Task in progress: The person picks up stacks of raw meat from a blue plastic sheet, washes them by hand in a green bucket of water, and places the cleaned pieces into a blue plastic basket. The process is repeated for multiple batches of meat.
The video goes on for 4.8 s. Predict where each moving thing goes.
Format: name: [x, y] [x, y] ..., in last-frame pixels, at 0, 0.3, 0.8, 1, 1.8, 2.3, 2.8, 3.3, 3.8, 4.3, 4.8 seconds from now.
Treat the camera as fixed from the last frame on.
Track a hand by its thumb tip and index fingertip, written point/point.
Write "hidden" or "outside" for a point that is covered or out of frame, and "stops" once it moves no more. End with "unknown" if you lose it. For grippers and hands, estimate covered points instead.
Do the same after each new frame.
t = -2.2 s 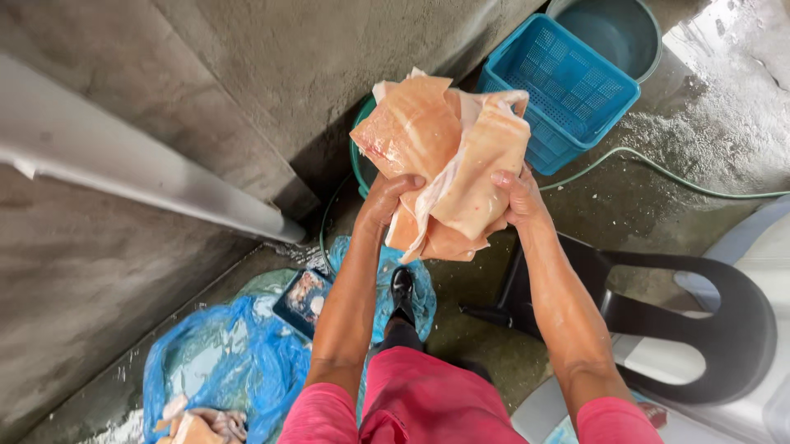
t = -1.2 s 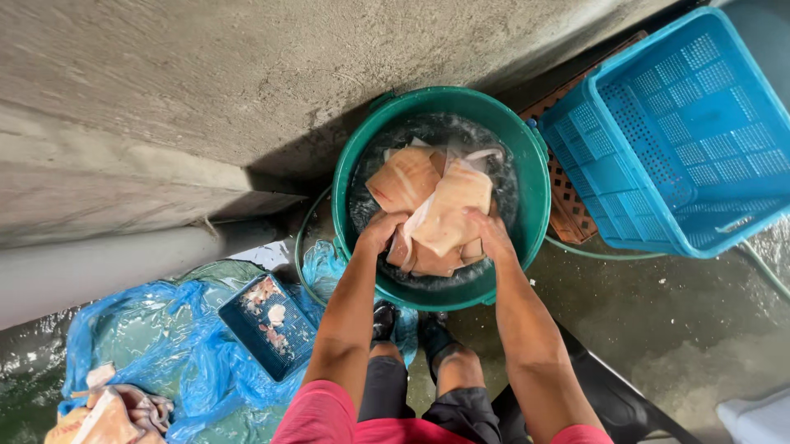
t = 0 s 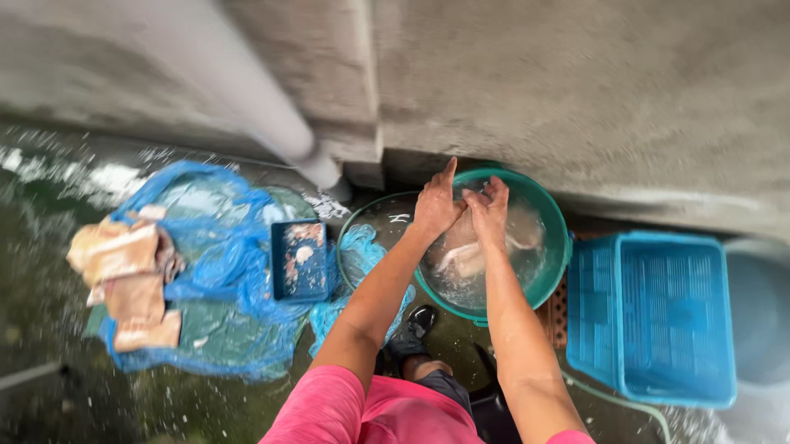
stack of raw pork skin slabs: [136, 294] [136, 294] [136, 294] [136, 294] [136, 294] [139, 274] [167, 249] [168, 246] [180, 249] [180, 255] [191, 261]
left hand: [466, 199]/[451, 155] [353, 205]/[315, 168] [166, 294]/[106, 288] [116, 342]/[53, 345] [24, 359]/outside [41, 334]/[10, 338] [67, 306]/[38, 306] [71, 300]/[65, 296] [84, 301]/[81, 299] [115, 344]/[124, 342] [101, 342]/[105, 338]
right hand: [467, 194]/[493, 179] [359, 190]/[378, 164] [153, 293]/[161, 254] [99, 334]/[99, 295] [29, 325]/[28, 304] [35, 303]/[14, 268] [55, 274]/[65, 245] [61, 286]/[45, 260] [56, 297]/[43, 278] [63, 279]/[70, 250] [98, 277]/[103, 266]

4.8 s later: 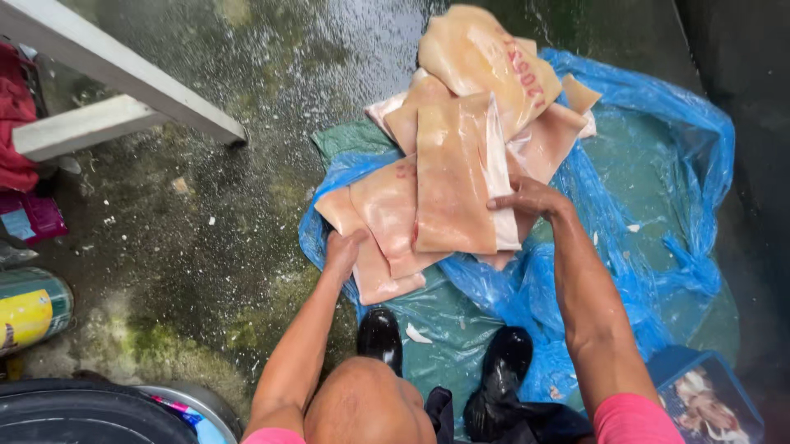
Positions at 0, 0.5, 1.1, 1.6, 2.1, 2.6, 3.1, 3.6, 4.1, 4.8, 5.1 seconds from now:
stack of raw pork skin slabs: [432, 203] [413, 179] [446, 193] [452, 208] [474, 204] [475, 198] [468, 208] [436, 240] [426, 235] [478, 258] [545, 317]
left hand: [364, 228]/[364, 222] [348, 162]/[363, 139] [424, 195]/[370, 183] [411, 218]/[407, 210] [425, 192]/[427, 191] [431, 213]/[435, 208] [440, 216]/[439, 212] [408, 250]/[410, 249] [413, 251]/[412, 254] [651, 356]/[607, 261] outside
right hand: [490, 205]/[485, 185] [505, 195]/[494, 187] [593, 150]/[600, 145] [599, 132]/[599, 130] [558, 178]/[562, 169] [536, 185]/[552, 170] [517, 205]/[524, 174] [491, 234]/[475, 222] [488, 236]/[465, 234] [772, 400]/[657, 299] outside

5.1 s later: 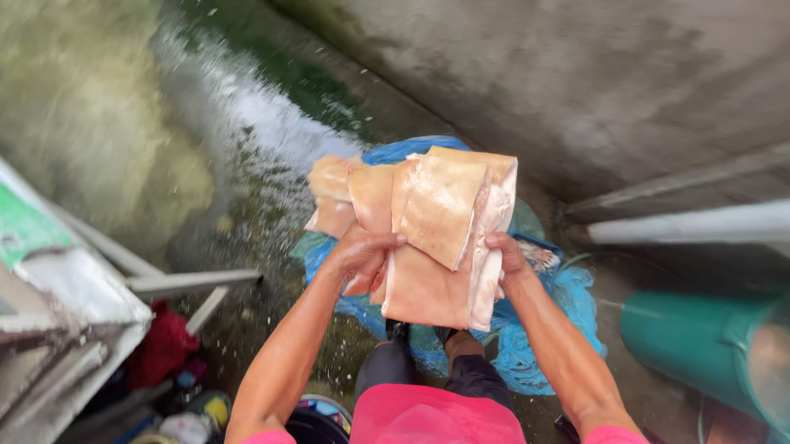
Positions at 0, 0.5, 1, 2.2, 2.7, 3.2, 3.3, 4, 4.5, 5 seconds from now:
stack of raw pork skin slabs: [434, 237] [511, 292] [614, 409] outside outside outside outside outside outside hidden
left hand: [402, 245]/[405, 226] [517, 288]/[522, 264] [696, 434]/[696, 407] outside outside outside outside outside [571, 330]/[545, 305] [449, 300]/[425, 288]
right hand: [489, 245]/[457, 232] [598, 339]/[563, 296] outside outside outside outside outside outside [595, 333]/[587, 311] [465, 284]/[458, 266]

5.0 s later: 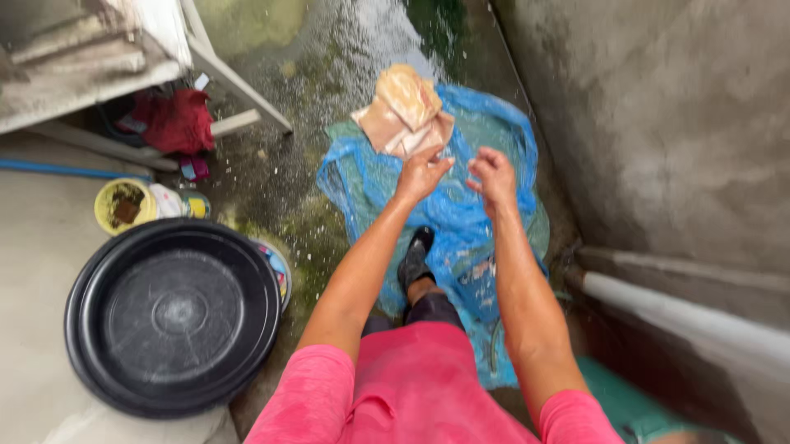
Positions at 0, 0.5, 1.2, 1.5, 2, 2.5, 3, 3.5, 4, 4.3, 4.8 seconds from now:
stack of pork skin slabs with red number stamp: [405, 111] [405, 111] [454, 114] [454, 124] [449, 129] [446, 122] [446, 121] [446, 134] [433, 137] [443, 125] [457, 120]
left hand: [452, 162]/[441, 146] [416, 95]/[402, 76] [419, 92]/[398, 73] [419, 96]/[409, 89] [420, 86]/[420, 86] [417, 89]/[420, 87] [416, 87]/[420, 95] [421, 91]/[421, 98] [414, 100]/[416, 97] [419, 98]/[421, 91] [433, 83]/[443, 68]
right hand: [474, 161]/[480, 149] [436, 101]/[447, 101] [458, 83]/[461, 84] [447, 102]/[456, 99] [470, 120]/[483, 129] [473, 108]/[480, 105] [429, 79]/[443, 69] [461, 98]/[463, 101] [444, 107]/[458, 100] [452, 106]/[468, 94] [472, 107]/[497, 94]

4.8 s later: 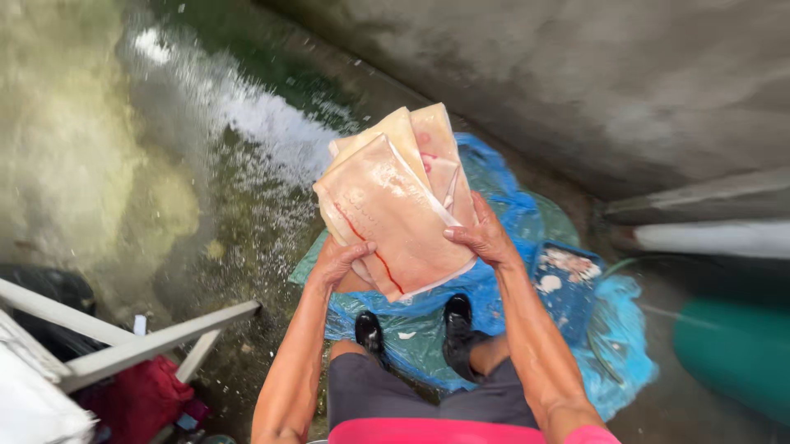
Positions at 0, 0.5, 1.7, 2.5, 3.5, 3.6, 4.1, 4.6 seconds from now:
stack of pork skin slabs with red number stamp: [397, 203] [517, 245] outside outside outside outside outside outside
left hand: [375, 246]/[363, 211] [474, 266]/[477, 227] outside outside outside outside outside outside
right hand: [447, 235]/[455, 190] [562, 308]/[584, 263] outside outside outside outside outside outside

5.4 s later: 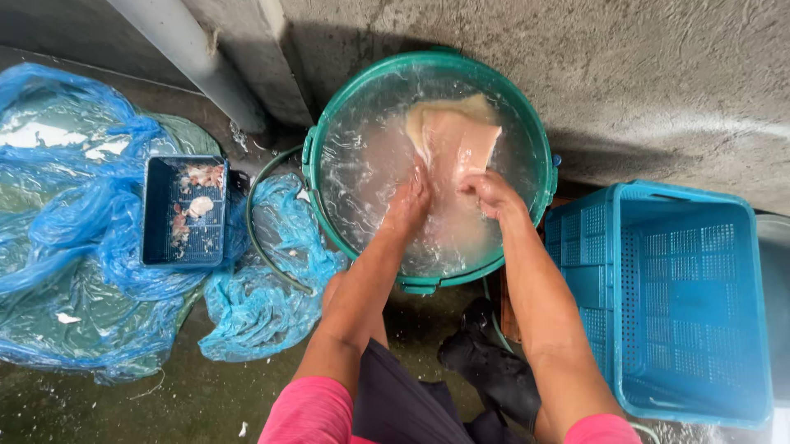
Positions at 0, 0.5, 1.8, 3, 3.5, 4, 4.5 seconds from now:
stack of pork skin slabs with red number stamp: [453, 158] [458, 157] [424, 169] [429, 175] [436, 203] [450, 188] [456, 205]
left hand: [414, 195]/[418, 160] [437, 199]/[424, 160] [398, 156]/[395, 148] [404, 172]/[404, 174] [405, 190]/[395, 181] [412, 169]/[411, 169] [415, 197]/[404, 190]
right hand: [464, 180]/[460, 179] [459, 186]/[459, 170] [425, 147]/[454, 117] [480, 121]/[485, 117] [459, 179]/[471, 163] [534, 141]/[520, 132] [497, 146]/[498, 135]

